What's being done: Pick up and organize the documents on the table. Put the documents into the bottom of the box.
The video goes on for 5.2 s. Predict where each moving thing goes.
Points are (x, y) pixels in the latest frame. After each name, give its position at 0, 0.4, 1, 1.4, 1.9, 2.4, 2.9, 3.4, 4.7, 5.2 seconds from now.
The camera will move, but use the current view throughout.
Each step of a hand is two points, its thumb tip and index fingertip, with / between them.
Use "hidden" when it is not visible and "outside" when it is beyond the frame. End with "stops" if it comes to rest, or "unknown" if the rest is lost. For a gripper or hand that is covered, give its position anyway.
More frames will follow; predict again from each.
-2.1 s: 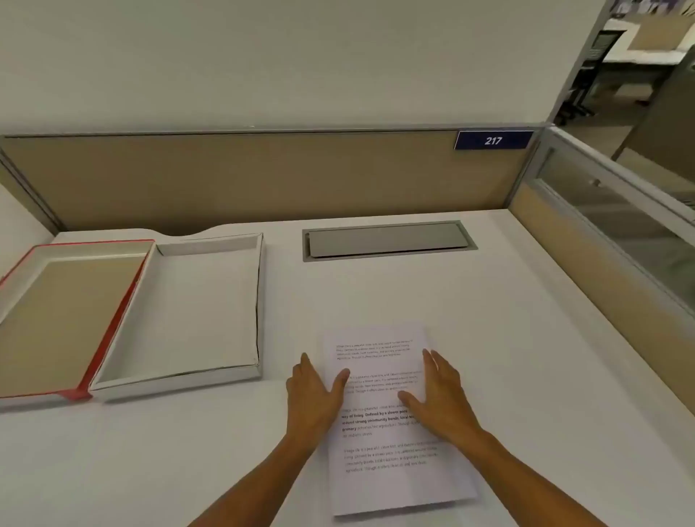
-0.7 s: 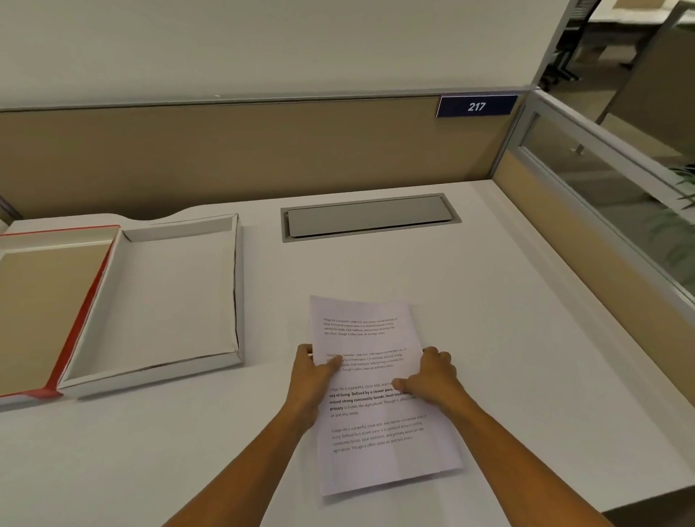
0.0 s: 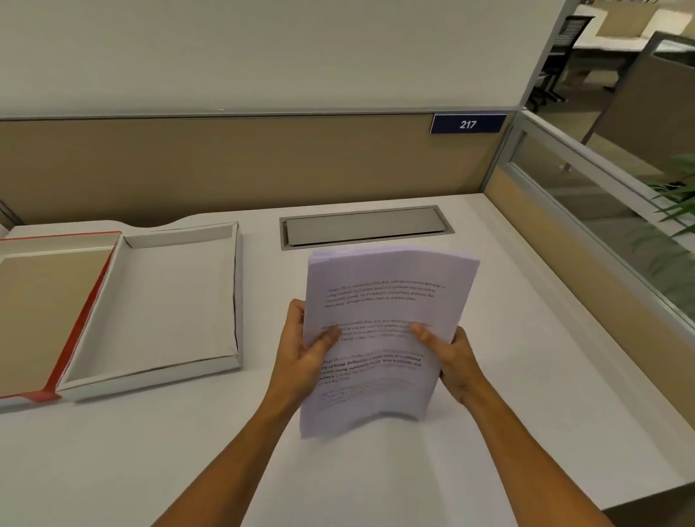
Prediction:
stack of printed documents: (375, 339) (358, 336) (357, 329) (360, 335) (362, 335) (363, 338) (346, 337) (288, 320) (164, 287) (161, 290)
left hand: (338, 328)/(325, 306) (319, 335)/(303, 309) (328, 336)/(316, 313) (327, 340)/(311, 318) (327, 338)/(309, 318) (319, 355)/(309, 334) (310, 338)/(307, 334) (236, 311)/(244, 318) (124, 293)/(130, 301) (124, 292)/(129, 300)
right hand: (409, 325)/(405, 313) (385, 335)/(386, 316) (384, 333)/(388, 315) (390, 338)/(397, 311) (389, 337)/(396, 312) (391, 354)/(397, 335) (386, 327)/(385, 324) (334, 303)/(331, 303) (207, 281)/(201, 286) (203, 287)/(196, 291)

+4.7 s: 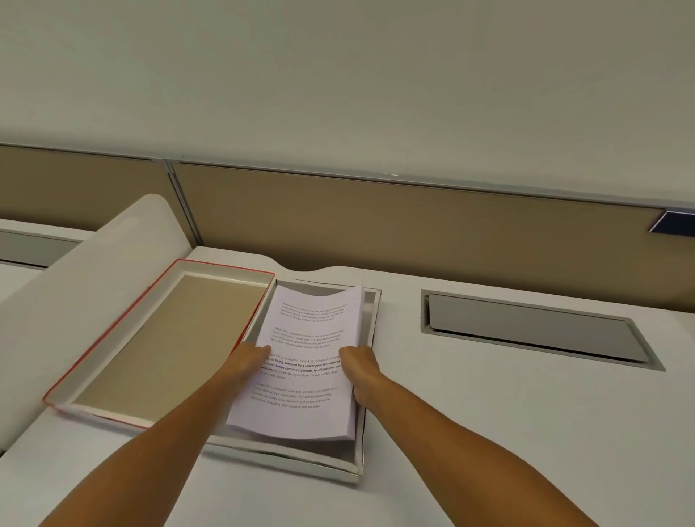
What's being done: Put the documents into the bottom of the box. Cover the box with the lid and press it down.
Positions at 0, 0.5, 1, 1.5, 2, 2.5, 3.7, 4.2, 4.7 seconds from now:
stack of printed documents: (305, 358) (302, 357) (304, 358) (302, 361) (301, 361) (303, 374) stops
left hand: (267, 348)/(269, 356) (266, 345)/(267, 352) (266, 344)/(262, 353) (268, 340)/(258, 359) (264, 346)/(260, 359) (269, 352)/(254, 342) (157, 401)/(111, 423) (152, 425)/(147, 431) (156, 405)/(118, 403)
right hand: (345, 359)/(336, 359) (339, 363)/(330, 363) (327, 357)/(325, 360) (319, 350)/(365, 354) (316, 357)/(360, 356) (317, 365)/(360, 346) (246, 380)/(270, 336) (235, 391)/(253, 349) (236, 378)/(256, 336)

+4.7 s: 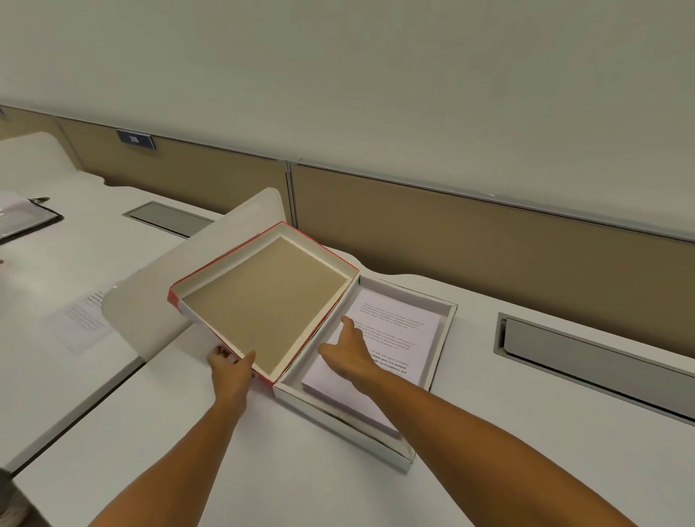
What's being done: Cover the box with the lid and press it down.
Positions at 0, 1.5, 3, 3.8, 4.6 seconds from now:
red-edged box lid: (267, 299) (350, 319) (372, 350) stops
left hand: (257, 354)/(230, 345) (280, 348)/(267, 350) (320, 352)/(296, 336) (369, 353)/(354, 324) (368, 356)/(353, 326)
right hand: (323, 347)/(342, 318) (386, 322)/(387, 321) (412, 376)/(446, 356) (378, 361)/(402, 334) (379, 364)/(401, 337)

